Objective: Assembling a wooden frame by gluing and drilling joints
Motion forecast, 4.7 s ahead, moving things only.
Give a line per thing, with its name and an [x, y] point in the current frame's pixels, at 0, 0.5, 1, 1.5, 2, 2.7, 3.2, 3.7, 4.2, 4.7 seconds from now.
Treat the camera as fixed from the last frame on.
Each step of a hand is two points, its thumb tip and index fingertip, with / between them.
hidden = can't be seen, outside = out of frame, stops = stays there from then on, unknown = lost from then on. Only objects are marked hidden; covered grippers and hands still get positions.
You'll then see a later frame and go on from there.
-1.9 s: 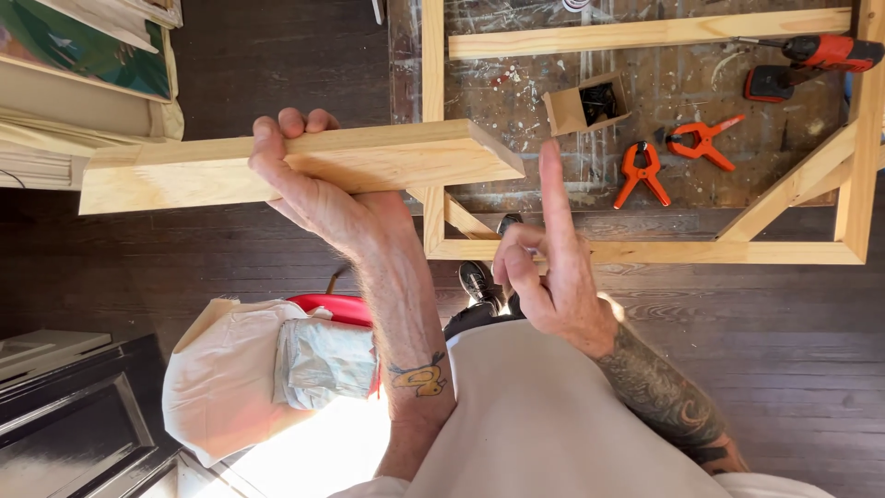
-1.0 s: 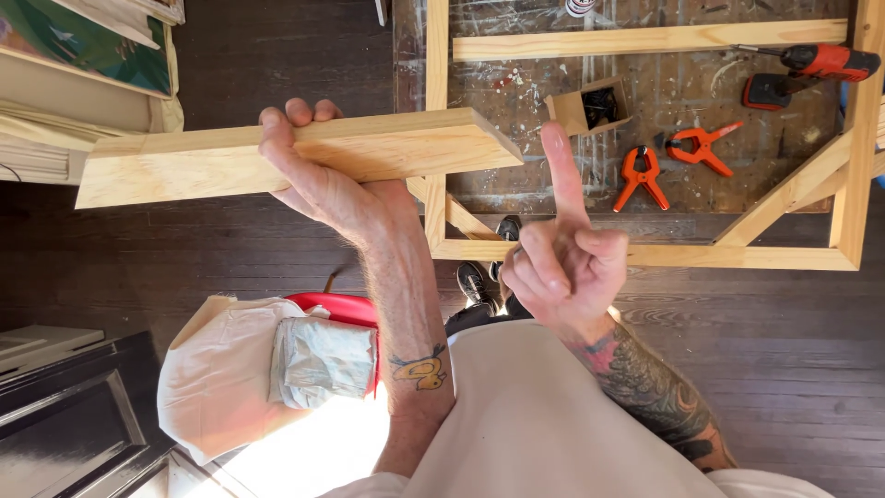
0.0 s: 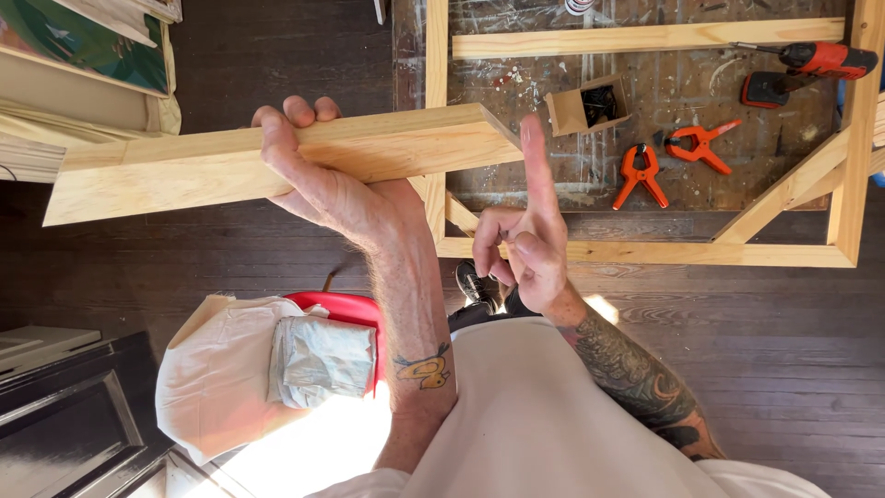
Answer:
mitered wooden brace: [293, 160] [281, 158] [270, 178] [264, 170] [287, 123] [374, 129] [409, 139] [418, 167] [449, 173] [440, 229]
left hand: [268, 120]/[282, 134] [255, 120]/[267, 127] [268, 126]/[251, 138] [271, 116]/[256, 126] [318, 103]/[290, 105] [401, 133]/[368, 98] [432, 162]/[410, 127] [442, 190]/[427, 154] [463, 193]/[448, 162] [455, 241]/[441, 218]
right hand: [515, 232]/[537, 126] [488, 256]/[526, 155] [479, 237]/[492, 148] [591, 224]/[563, 176] [659, 209]/[639, 245] [652, 246]/[638, 249] [674, 242]/[645, 203] [643, 249]/[633, 252] [626, 270]/[622, 278] [632, 252]/[603, 256]

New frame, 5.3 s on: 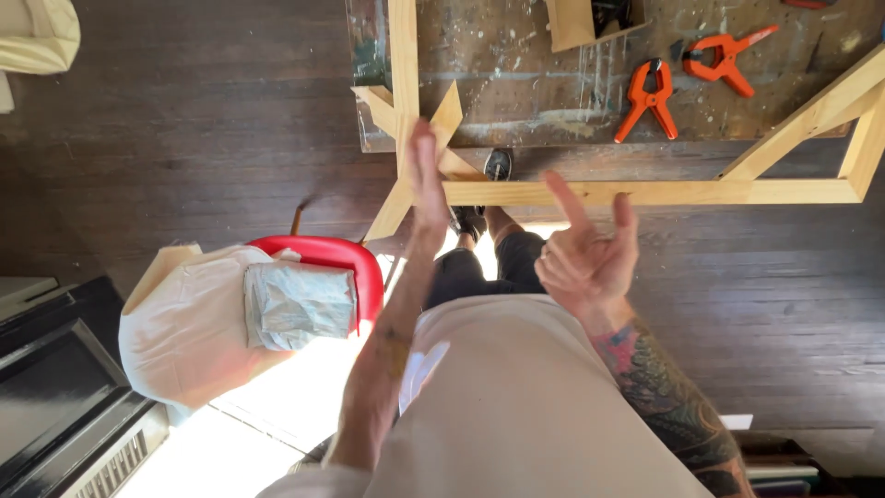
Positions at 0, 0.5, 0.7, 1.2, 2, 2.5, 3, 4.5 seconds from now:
mitered wooden brace: [412, 166] [412, 166] [412, 166] [412, 166] [412, 166] [412, 166] [412, 166] [485, 77]
left hand: [428, 144]/[428, 115] [462, 160]/[534, 93] [436, 148]/[537, 69] [407, 138]/[519, 47] [381, 202]/[549, 43] [465, 191]/[499, 134] [541, 272]/[558, 215] [441, 63]/[462, 36]
right hand: [624, 197]/[543, 169] [515, 254]/[526, 172] [523, 276]/[523, 210] [522, 294]/[517, 239] [525, 316]/[527, 227] [518, 333]/[530, 227] [543, 164]/[537, 125] [503, 125]/[500, 111]

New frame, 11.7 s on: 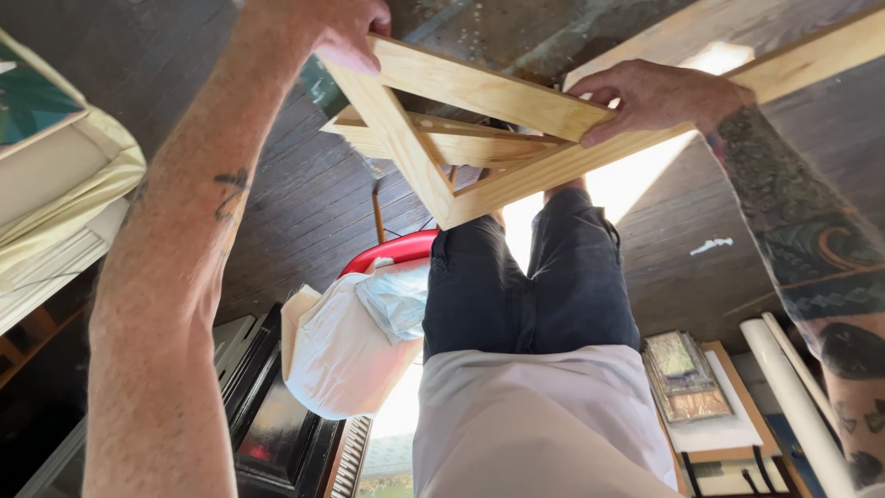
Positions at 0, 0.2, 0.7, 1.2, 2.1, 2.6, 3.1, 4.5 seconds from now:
mitered wooden brace: [477, 90] [471, 93] [461, 94] [461, 95] [456, 106] stops
orange spring clamp: hidden hidden hidden hidden hidden [645, 294] [636, 238] [589, 174]
left hand: [368, 73]/[377, 48] [510, 140]/[515, 84] [566, 152]/[544, 102] [567, 156]/[548, 100] [558, 163]/[540, 106] [555, 153]/[536, 105] stops
right hand: [583, 143]/[564, 108] [581, 149]/[560, 110] [575, 154]/[555, 119] [573, 153]/[561, 131] [826, 41]/[841, 5] [621, 312]/[620, 313] [615, 250]/[634, 260] [576, 188]/[597, 194]

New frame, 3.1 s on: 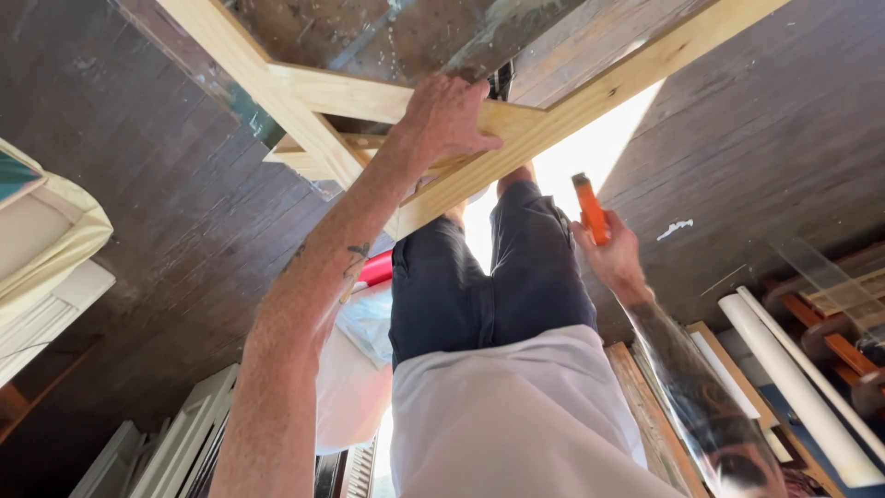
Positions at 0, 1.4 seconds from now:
orange spring clamp: [590, 210] [534, 154]
right hand: [573, 225]/[593, 233] [524, 168]/[545, 173]

